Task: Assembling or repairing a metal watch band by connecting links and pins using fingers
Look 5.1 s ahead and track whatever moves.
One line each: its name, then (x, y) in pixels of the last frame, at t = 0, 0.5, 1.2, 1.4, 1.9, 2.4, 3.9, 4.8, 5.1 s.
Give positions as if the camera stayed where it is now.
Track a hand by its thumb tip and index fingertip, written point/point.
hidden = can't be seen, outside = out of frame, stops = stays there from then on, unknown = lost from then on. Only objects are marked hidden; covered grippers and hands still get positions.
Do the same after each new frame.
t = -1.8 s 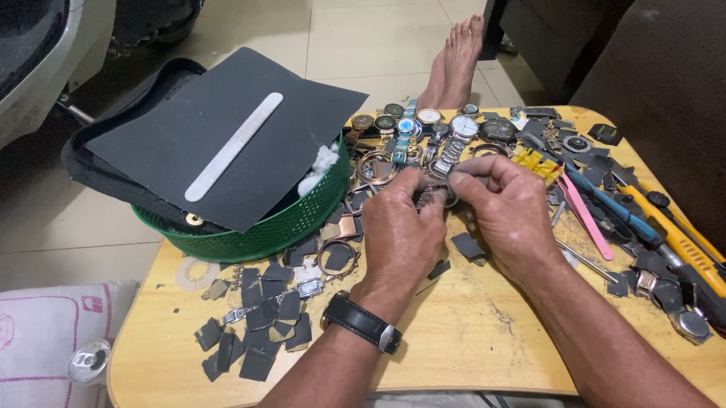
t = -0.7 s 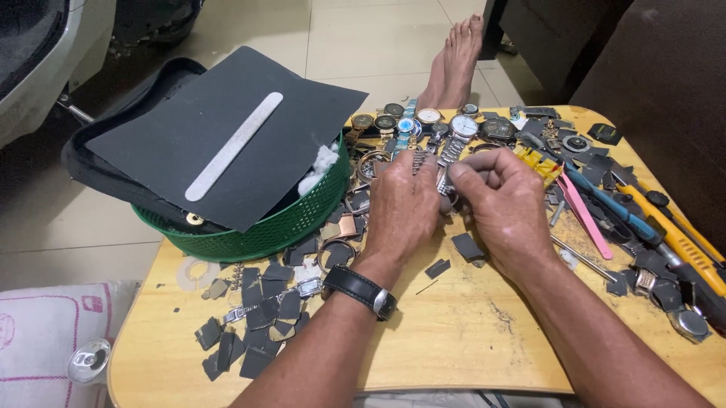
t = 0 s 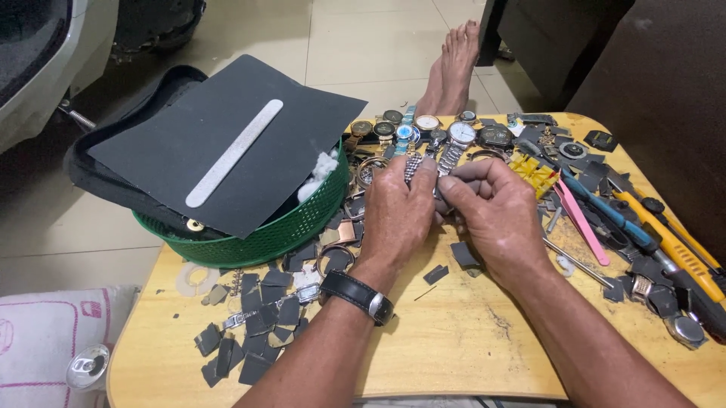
silver metal link-band watch: (433, 181) (440, 188) (442, 178) (450, 193) (449, 182) (456, 195) (449, 193) (447, 192) (441, 184)
left hand: (420, 162)/(424, 166) (421, 154)/(435, 177) (430, 159)/(438, 178) (436, 167)/(449, 193) (435, 172)/(445, 185) (441, 193)/(453, 172) (427, 186)/(444, 180) (426, 186)/(441, 181) (421, 183)/(435, 178)
right hand: (447, 182)/(455, 175) (452, 176)/(457, 167) (459, 166)/(460, 166) (456, 162)/(461, 169) (463, 165)/(459, 175) (465, 160)/(467, 173) (459, 165)/(467, 154) (457, 169)/(464, 157) (445, 182)/(455, 158)

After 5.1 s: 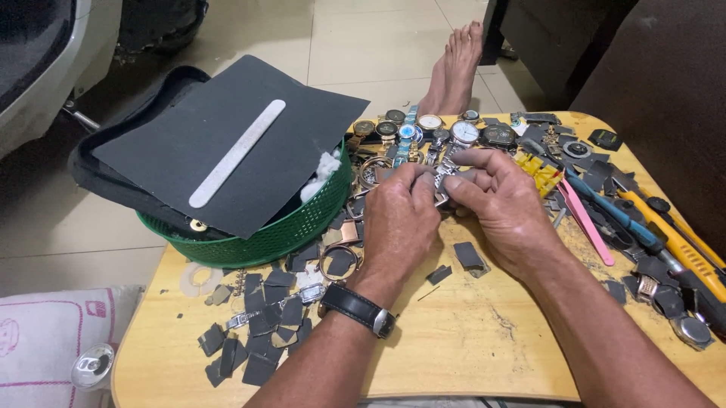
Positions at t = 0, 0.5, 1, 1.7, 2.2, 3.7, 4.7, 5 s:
silver metal link-band watch: (442, 184) (453, 180) (454, 190) (449, 185) (453, 194) (441, 184) stops
left hand: (422, 182)/(437, 177) (457, 184)/(447, 178) (434, 174)/(451, 184) (440, 191)/(450, 167) (443, 189)/(452, 171) (432, 175)/(439, 163) (422, 172)/(433, 163) (436, 178)/(425, 167)
right hand: (447, 181)/(457, 157) (477, 157)/(477, 162) (454, 162)/(465, 166) (452, 170)/(461, 159) (458, 167)/(472, 161) (439, 157)/(446, 147) (439, 169)/(448, 149) (449, 172)/(456, 152)

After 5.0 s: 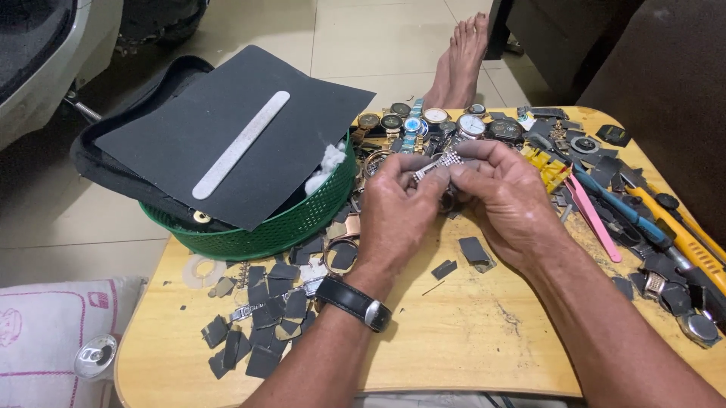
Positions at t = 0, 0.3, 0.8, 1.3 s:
left hand: (441, 172)/(430, 161) (432, 167)/(425, 162) (415, 164)/(422, 160) (428, 165)/(414, 156)
right hand: (455, 166)/(461, 146) (457, 164)/(460, 160) (443, 179)/(452, 159) (448, 173)/(452, 162)

